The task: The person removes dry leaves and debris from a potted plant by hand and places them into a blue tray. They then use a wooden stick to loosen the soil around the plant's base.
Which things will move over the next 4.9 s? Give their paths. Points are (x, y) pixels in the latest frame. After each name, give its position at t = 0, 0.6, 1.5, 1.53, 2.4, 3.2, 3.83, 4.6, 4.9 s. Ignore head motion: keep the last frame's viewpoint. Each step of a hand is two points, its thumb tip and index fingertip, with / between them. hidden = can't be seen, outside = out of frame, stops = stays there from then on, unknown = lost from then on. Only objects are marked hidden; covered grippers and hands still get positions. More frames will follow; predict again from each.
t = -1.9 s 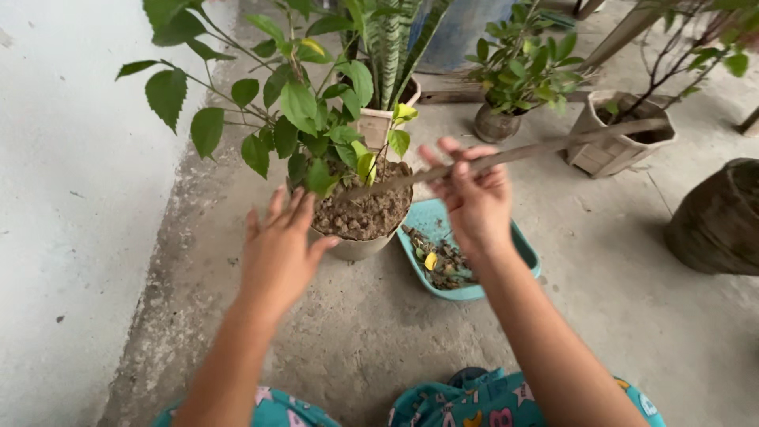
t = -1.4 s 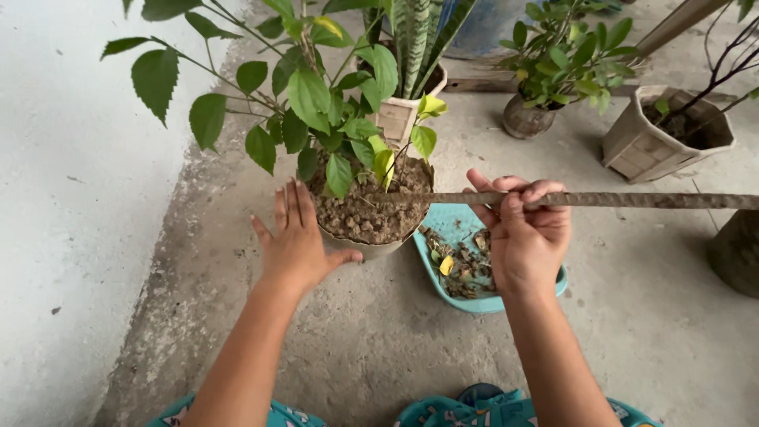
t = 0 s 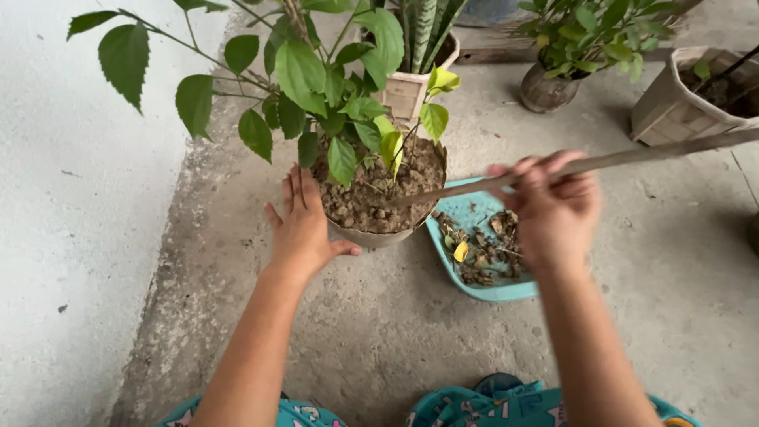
long brown stick: (587, 164) (557, 162) (552, 163) (551, 164) (570, 175) (559, 168) (572, 163) (605, 151) (599, 156)
right hand: (532, 171)/(543, 174) (498, 169)/(510, 167) (504, 172)/(520, 167) (503, 173)/(519, 168) (529, 179)/(539, 177) (519, 158)/(531, 158) (542, 154)/(554, 153) (567, 144)/(581, 142) (560, 148)/(579, 145)

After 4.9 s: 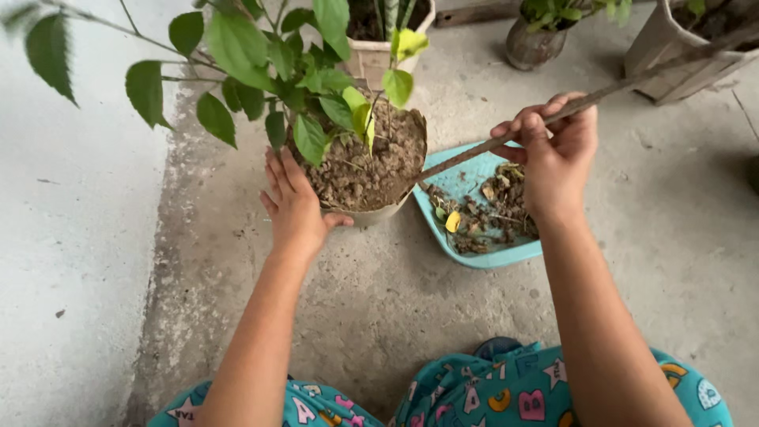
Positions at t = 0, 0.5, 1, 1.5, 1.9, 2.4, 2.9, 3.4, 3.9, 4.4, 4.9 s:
long brown stick: (575, 107) (591, 90) (568, 95) (564, 111) (486, 147) (576, 127) (616, 104) (512, 150) (529, 137) (548, 135) (565, 126)
right hand: (535, 103)/(554, 97) (540, 94)/(559, 91) (533, 92)/(548, 89) (533, 113)/(547, 109) (476, 136)/(481, 139) (548, 109)/(563, 113) (595, 82)/(599, 91) (487, 134)/(496, 137) (483, 124)/(497, 131) (516, 125)/(530, 136) (531, 112)/(548, 120)

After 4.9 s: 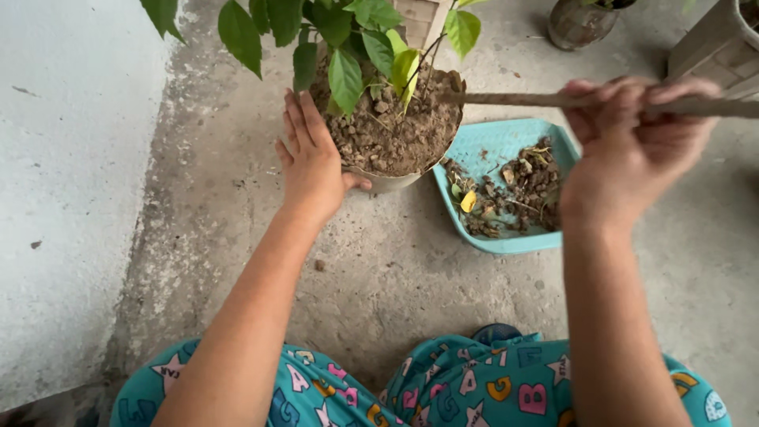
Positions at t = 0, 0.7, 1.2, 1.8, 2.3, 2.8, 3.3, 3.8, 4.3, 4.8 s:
long brown stick: (646, 104) (616, 116) (624, 128) (672, 138) (719, 129) (742, 137) (698, 126) (706, 144) (690, 135) (672, 145)
left hand: (370, 186)/(299, 95) (372, 185)/(300, 96) (371, 185)/(299, 97) (371, 180)/(301, 90) (374, 181)/(300, 94) (440, 221)/(422, 135) (444, 223)/(421, 134) (446, 222)/(422, 133) (442, 224)/(417, 135) (441, 220)/(414, 132)
right hand: (607, 83)/(627, 95) (577, 89)/(597, 99) (613, 103)/(586, 115) (696, 87)/(627, 109) (696, 94)/(626, 124) (664, 101)/(702, 73) (596, 93)/(618, 73) (592, 116)/(636, 94) (602, 114)/(650, 94) (589, 120)/(628, 106)

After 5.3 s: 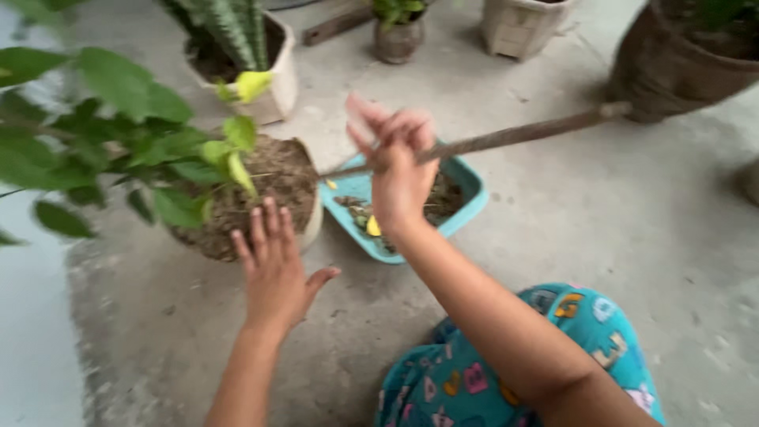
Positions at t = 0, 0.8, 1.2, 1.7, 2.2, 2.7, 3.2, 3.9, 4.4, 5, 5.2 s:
long brown stick: (468, 146) (426, 185) (413, 191) (436, 176) (470, 165) (455, 168) (454, 156) (444, 148) (387, 238) (427, 169) (431, 177)
left hand: (339, 272)/(279, 211) (342, 270)/(280, 209) (342, 270)/(278, 211) (341, 271)/(279, 211) (341, 271)/(281, 211) (340, 270)/(278, 211) (341, 270)/(279, 210) (341, 268)/(277, 211) (345, 267)/(294, 208) (245, 237)/(220, 217) (215, 234)/(200, 229)
right hand: (388, 126)/(395, 122) (353, 137)/(353, 143) (353, 138)/(345, 152) (368, 147)/(369, 149) (371, 146)/(374, 149) (367, 147)/(371, 153) (376, 149)/(381, 141) (376, 125)/(382, 141) (331, 191)/(332, 215) (350, 141)/(359, 172) (351, 148)/(357, 167)

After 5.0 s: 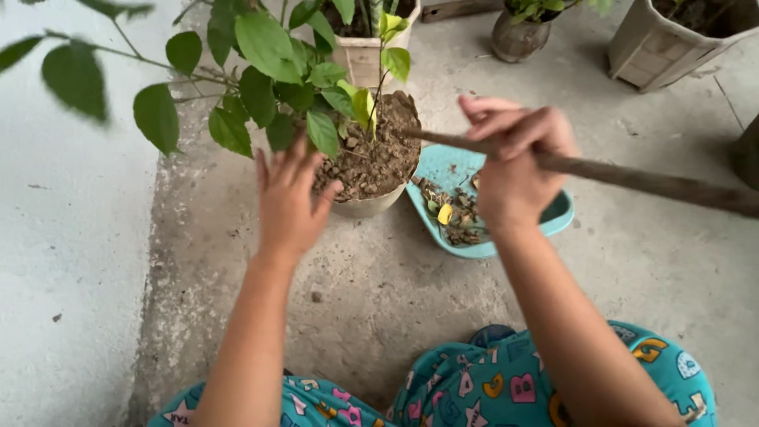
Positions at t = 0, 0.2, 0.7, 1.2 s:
long brown stick: (569, 166) (557, 178) (578, 148) (573, 140)
left hand: (341, 182)/(323, 156) (317, 170)/(302, 162) (334, 216)/(298, 183) (340, 210)/(305, 182)
right hand: (497, 117)/(496, 150) (482, 126)/(485, 146) (507, 135)/(526, 131) (508, 131)/(530, 127)

